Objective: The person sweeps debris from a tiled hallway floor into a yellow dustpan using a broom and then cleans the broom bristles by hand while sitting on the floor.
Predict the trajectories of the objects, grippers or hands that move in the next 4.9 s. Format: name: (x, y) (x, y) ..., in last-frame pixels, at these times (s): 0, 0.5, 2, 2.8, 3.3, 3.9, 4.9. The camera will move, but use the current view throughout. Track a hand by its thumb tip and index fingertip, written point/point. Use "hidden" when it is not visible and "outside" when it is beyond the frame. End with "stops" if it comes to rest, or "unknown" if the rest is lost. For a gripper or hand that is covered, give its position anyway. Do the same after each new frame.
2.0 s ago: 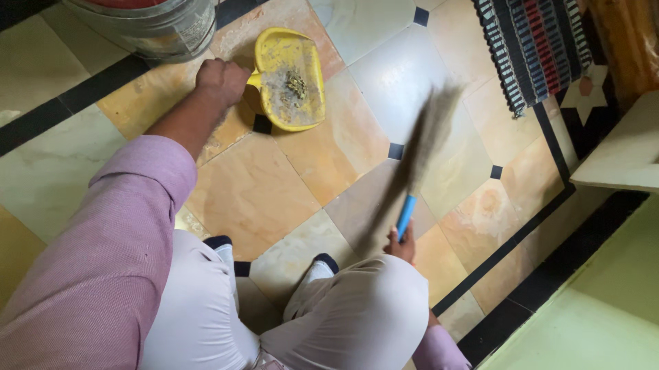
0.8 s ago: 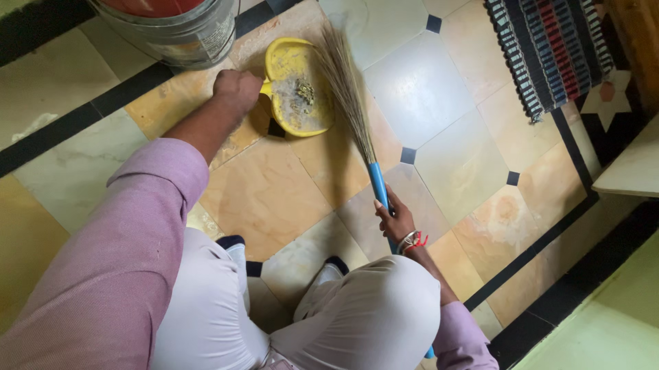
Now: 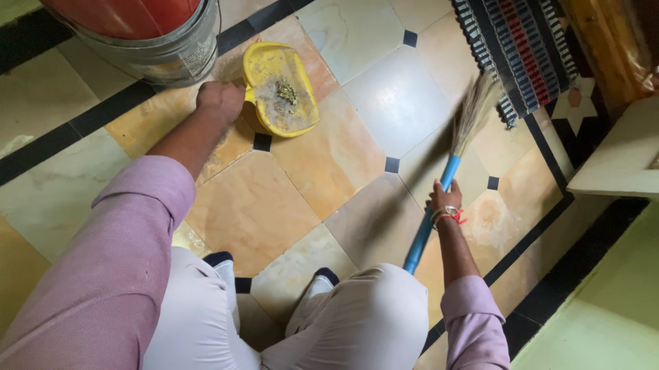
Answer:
grass broom with blue handle: (453, 164) (375, 125) (342, 78) (466, 191) outside hidden outside
yellow dustpan: (279, 89) (273, 84) (248, 106) (280, 119) (196, 85) outside outside
left hand: (234, 97)/(233, 97) (226, 96)/(227, 93) (220, 146)/(219, 140) (225, 175)/(215, 149) unknown
right hand: (436, 182)/(450, 179) (373, 154)/(388, 138) (371, 119)/(356, 84) (481, 267)/(488, 218) outside unknown

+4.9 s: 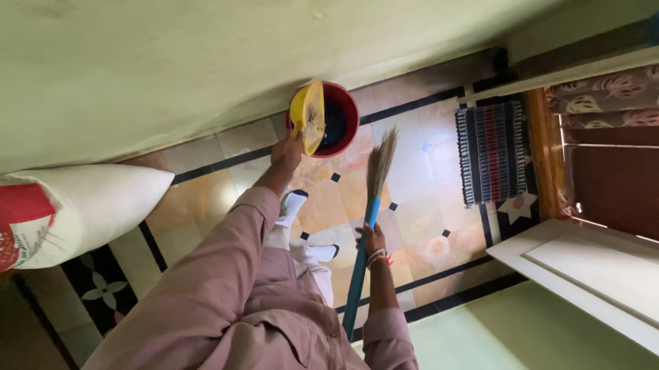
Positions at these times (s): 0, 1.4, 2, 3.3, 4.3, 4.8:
grass broom with blue handle: (373, 209) (365, 244) (326, 255) (141, 226) (268, 283) (156, 271)
left hand: (299, 140)/(300, 133) (276, 169)/(275, 155) (217, 294)/(214, 293) (145, 264)/(135, 233) (121, 321)/(128, 301) outside/(132, 360)
right hand: (365, 221)/(366, 217) (350, 265)/(361, 257) (323, 290)/(330, 276) (175, 270)/(185, 260) (229, 309)/(235, 307) (153, 331)/(161, 322)

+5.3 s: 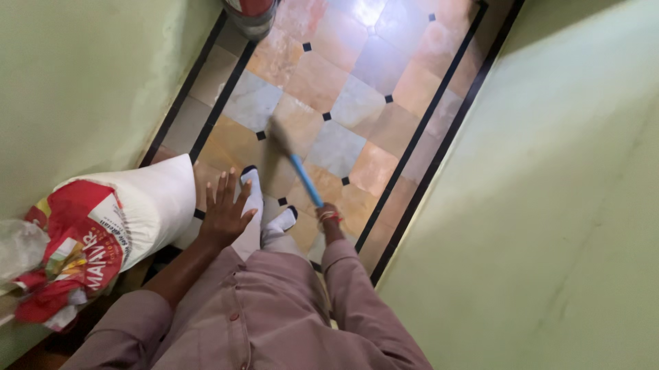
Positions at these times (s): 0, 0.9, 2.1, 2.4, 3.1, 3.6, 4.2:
grass broom with blue handle: (295, 162) (337, 207) (301, 263) (257, 303) (343, 220) (254, 322) (342, 290)
left hand: (256, 211)/(248, 180) (283, 175)/(284, 145) (311, 180)/(334, 167) (304, 191)/(329, 180) (294, 187)/(318, 176) (298, 209)/(323, 202) (313, 237)/(335, 222)
right hand: (313, 205)/(317, 206) (354, 251)/(355, 249) (234, 295)/(241, 301) (239, 285)/(233, 289) (295, 243)/(304, 243) (253, 308)/(248, 309) (314, 277)/(312, 278)

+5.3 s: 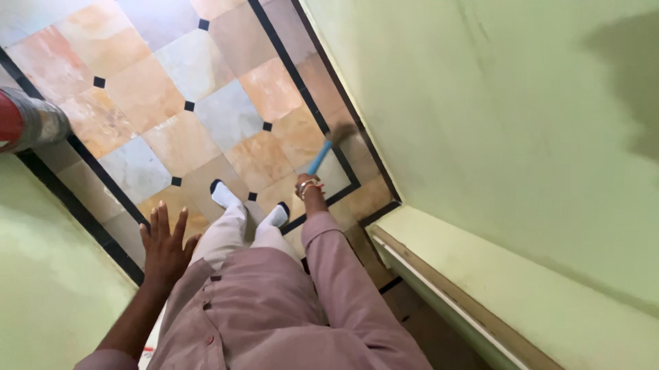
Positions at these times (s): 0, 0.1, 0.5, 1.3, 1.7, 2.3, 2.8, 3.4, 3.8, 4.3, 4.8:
grass broom with blue handle: (326, 147) (315, 134) (303, 132) (229, 65) (227, 166) (229, 89) (261, 194) (213, 130) (207, 245) (175, 152) (112, 252)
left hand: (199, 236)/(184, 209) (195, 232)/(180, 204) (174, 196)/(161, 166) (131, 181)/(109, 153) (146, 183)/(122, 158) (209, 197)/(184, 174) (241, 195)/(215, 172) (215, 215)/(180, 199) (172, 249)/(134, 236) (101, 283)/(46, 281) (105, 271)/(52, 267)
right hand: (293, 181)/(297, 175) (293, 167)/(295, 167) (275, 200)/(291, 189) (232, 127)/(235, 123) (207, 178)/(211, 182) (266, 169)/(271, 155) (314, 190)/(314, 187) (282, 177)/(280, 157) (220, 232)/(217, 223) (219, 182)/(228, 178) (171, 239)/(164, 228)

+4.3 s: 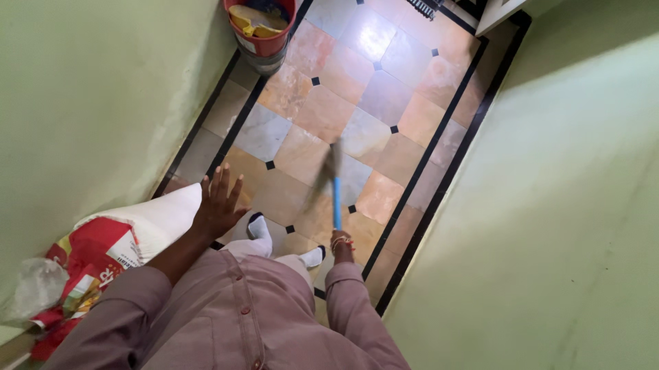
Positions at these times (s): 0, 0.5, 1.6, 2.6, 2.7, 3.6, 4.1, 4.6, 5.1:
grass broom with blue handle: (337, 183) (241, 182) (386, 134) (312, 76) (333, 80) (353, 51) (347, 2) (367, 8) (427, 10)
left hand: (250, 210)/(240, 176) (257, 205)/(249, 172) (310, 140)/(305, 105) (276, 67)/(273, 35) (287, 56)/(285, 24) (294, 24)/outside (311, 13)/outside outside outside
right hand: (335, 225)/(338, 228) (278, 220)/(280, 208) (359, 171)/(361, 177) (329, 113)/(333, 116) (343, 118)/(345, 120) (350, 84)/(350, 89) (342, 66)/(349, 60) (368, 51)/(369, 59) (405, 55)/(412, 60)

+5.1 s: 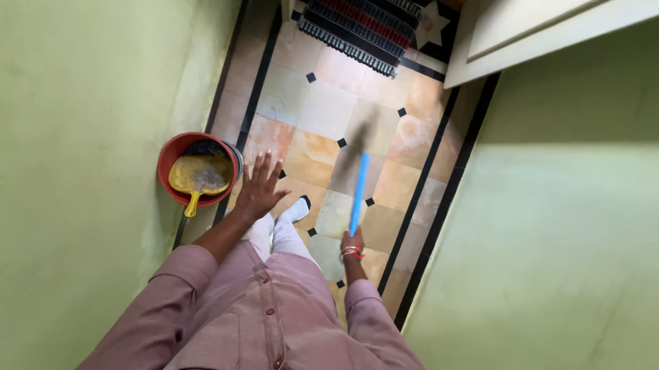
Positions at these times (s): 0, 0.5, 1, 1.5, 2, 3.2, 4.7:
grass broom with blue handle: (364, 161) (245, 128) (345, 120) (296, 69) (307, 55) (444, 172) (468, 10)
left hand: (289, 192)/(280, 160) (273, 165)/(266, 130) (258, 124)/(252, 92) (265, 116)/(260, 84) (266, 106)/(257, 69) (416, 122)/(434, 94) (457, 39)/(472, 14)
right hand: (346, 223)/(356, 219) (268, 163)/(277, 157) (336, 164)/(336, 174) (292, 140)/(302, 134) (312, 105)/(315, 105) (430, 212)/(428, 220) (436, 57)/(430, 64)

